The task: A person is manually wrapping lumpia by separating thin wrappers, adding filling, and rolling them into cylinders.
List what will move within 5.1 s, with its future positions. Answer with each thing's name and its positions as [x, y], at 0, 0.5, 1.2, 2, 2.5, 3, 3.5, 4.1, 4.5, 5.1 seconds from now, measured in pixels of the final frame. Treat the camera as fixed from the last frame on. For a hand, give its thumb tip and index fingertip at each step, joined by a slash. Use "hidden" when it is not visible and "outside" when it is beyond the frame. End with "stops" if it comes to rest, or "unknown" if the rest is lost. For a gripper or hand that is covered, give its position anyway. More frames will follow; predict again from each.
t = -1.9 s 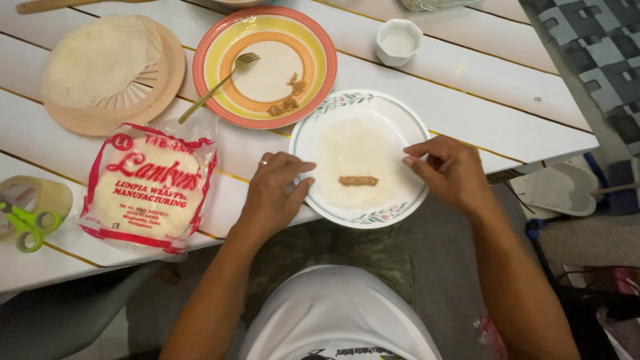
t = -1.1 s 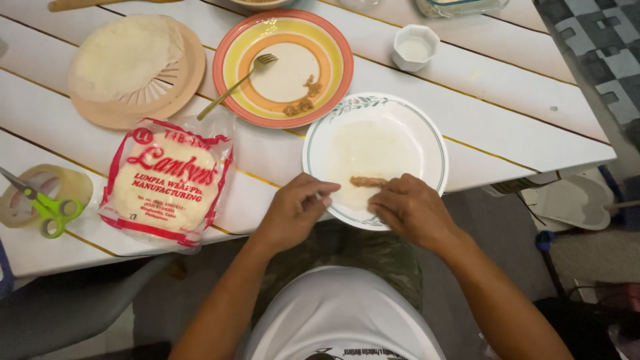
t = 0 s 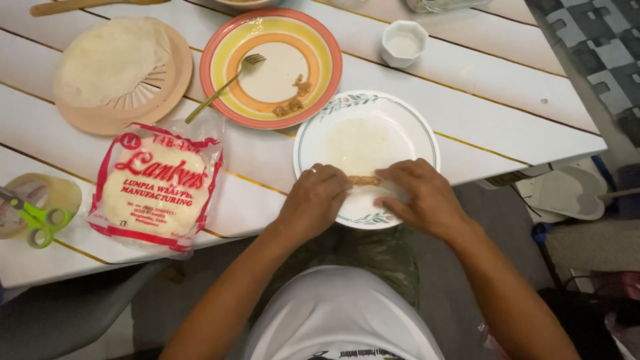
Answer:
thin lumpia wrapper with meat filling: [361, 156] [360, 153] [359, 154] [360, 153] [360, 153] [361, 154] [355, 144] [355, 155] stops
left hand: [346, 189]/[349, 190] [341, 171]/[345, 163] [337, 168]/[342, 156] [356, 184]/[356, 177] [351, 182]/[353, 179] [350, 186]/[353, 171] [356, 168]/[354, 154] [296, 134]/[295, 130] [266, 122]/[278, 107] [258, 132]/[270, 121]
right hand: [380, 201]/[381, 175] [376, 177]/[377, 172] [380, 169]/[385, 155] [366, 183]/[361, 175] [369, 187]/[366, 174] [389, 156]/[381, 155] [399, 142]/[349, 154] [416, 148]/[372, 156] [408, 154]/[372, 160] [401, 159]/[370, 164]

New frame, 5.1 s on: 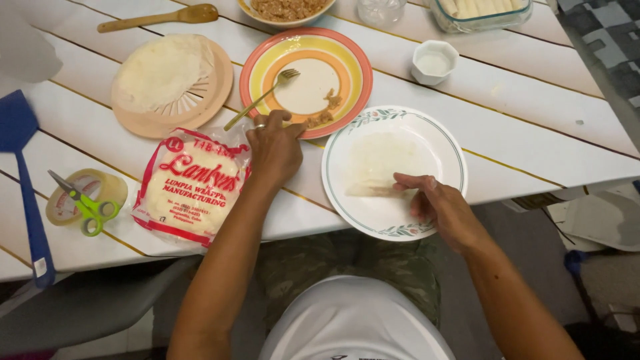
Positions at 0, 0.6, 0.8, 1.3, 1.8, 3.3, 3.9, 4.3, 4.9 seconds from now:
left hand: [292, 142]/[304, 131] [355, 183]/[355, 180] [375, 197]/[378, 190] [379, 193]/[381, 186] [382, 193]/[384, 190] [391, 196]/[393, 191] [390, 195]/[391, 190] stops
right hand: [432, 174]/[399, 177] [410, 197]/[408, 179] [405, 200]/[402, 190] [401, 199]/[398, 190] [398, 198]/[395, 191] [424, 182]/[423, 171] [419, 195]/[435, 155] [412, 196]/[420, 159] [407, 193]/[422, 162]

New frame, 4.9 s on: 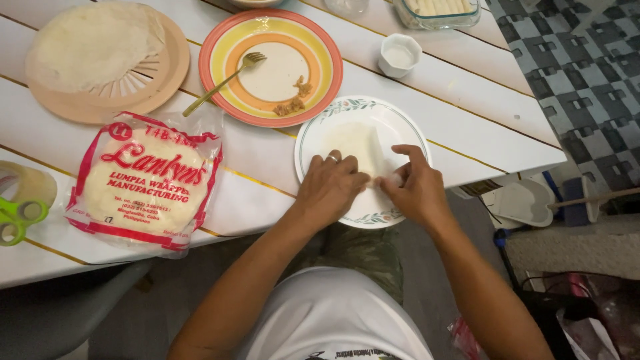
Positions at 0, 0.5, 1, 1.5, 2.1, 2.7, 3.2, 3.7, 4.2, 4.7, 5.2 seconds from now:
left hand: [363, 185]/[364, 183] [363, 185]/[363, 185] [358, 185]/[359, 183] [352, 184]/[368, 159] [358, 185]/[363, 181] [358, 183]/[364, 180] [357, 185]/[362, 180] [332, 186]/[338, 176] [330, 178]/[334, 182] stops
right hand: [382, 181]/[395, 151] [377, 189]/[384, 161] [385, 189]/[379, 178] [379, 185]/[373, 175] [377, 155]/[370, 147] [371, 160]/[369, 144] [369, 192]/[365, 176] [364, 188]/[355, 174] [367, 186]/[350, 176] [370, 182]/[347, 181] [370, 188]/[349, 179]

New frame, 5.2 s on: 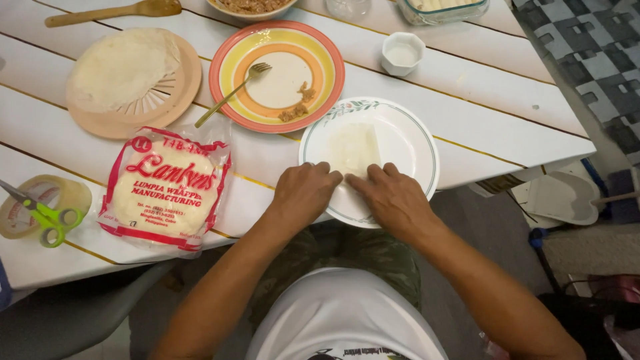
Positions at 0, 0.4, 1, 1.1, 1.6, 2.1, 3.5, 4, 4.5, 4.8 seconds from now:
left hand: [326, 179]/[330, 185] [337, 180]/[338, 180] [352, 186]/[359, 177] [353, 189]/[360, 180] [354, 194]/[368, 174] [349, 191]/[354, 170] [356, 202]/[356, 168] [357, 200]/[362, 174] [352, 198]/[362, 171] [350, 197]/[354, 167]
right hand: [369, 188]/[349, 179] [361, 195]/[351, 177] [363, 202]/[359, 170] [365, 202]/[362, 161] [370, 159]/[366, 132] [359, 161]/[361, 136] [373, 172]/[369, 157] [371, 162]/[367, 144] [364, 165]/[365, 146] [363, 164]/[368, 145]

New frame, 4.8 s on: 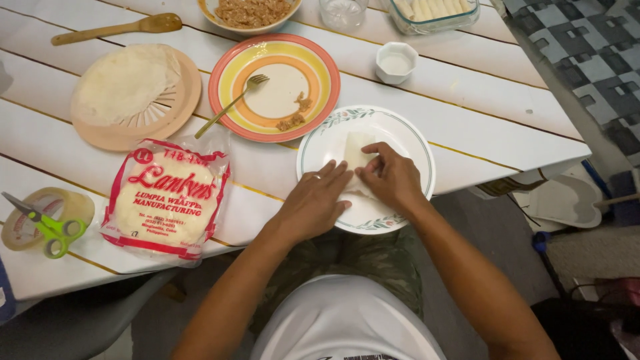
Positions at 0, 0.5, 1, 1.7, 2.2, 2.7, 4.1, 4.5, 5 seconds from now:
left hand: [348, 203]/[351, 175] [348, 202]/[350, 172] [346, 199]/[353, 174] [347, 196]/[356, 183] stops
right hand: [360, 171]/[365, 152] [374, 181]/[369, 170] [369, 185]/[363, 180] [367, 184]/[365, 172] [370, 179]/[366, 172] [377, 164]/[374, 154] [351, 173]/[348, 166] [377, 151]/[370, 124] [370, 181]/[368, 144]

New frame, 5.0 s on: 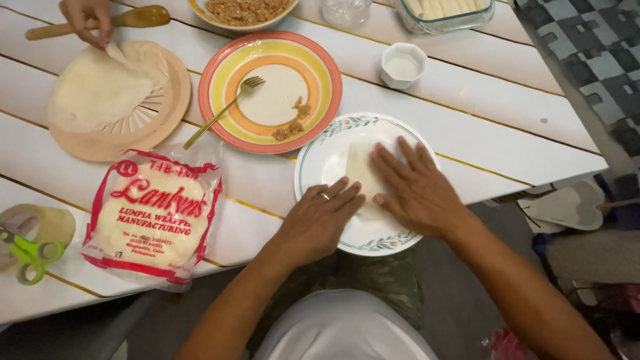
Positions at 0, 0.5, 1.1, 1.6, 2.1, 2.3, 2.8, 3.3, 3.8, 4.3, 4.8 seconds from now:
thin lumpia wrapper with meat filling: [366, 179] [363, 180] [364, 178] [363, 177] [362, 173] [360, 178] [365, 180] [366, 200] [363, 181] stops
right hand: [373, 200]/[371, 158] [359, 186]/[348, 153] [386, 96]/[399, 68] [390, 79]/[400, 72] [357, 201]/[341, 164] [361, 192]/[352, 148] [392, 171]/[388, 128] [354, 199]/[342, 162] [375, 197]/[365, 157] [379, 201]/[380, 159] [376, 188]/[375, 143]

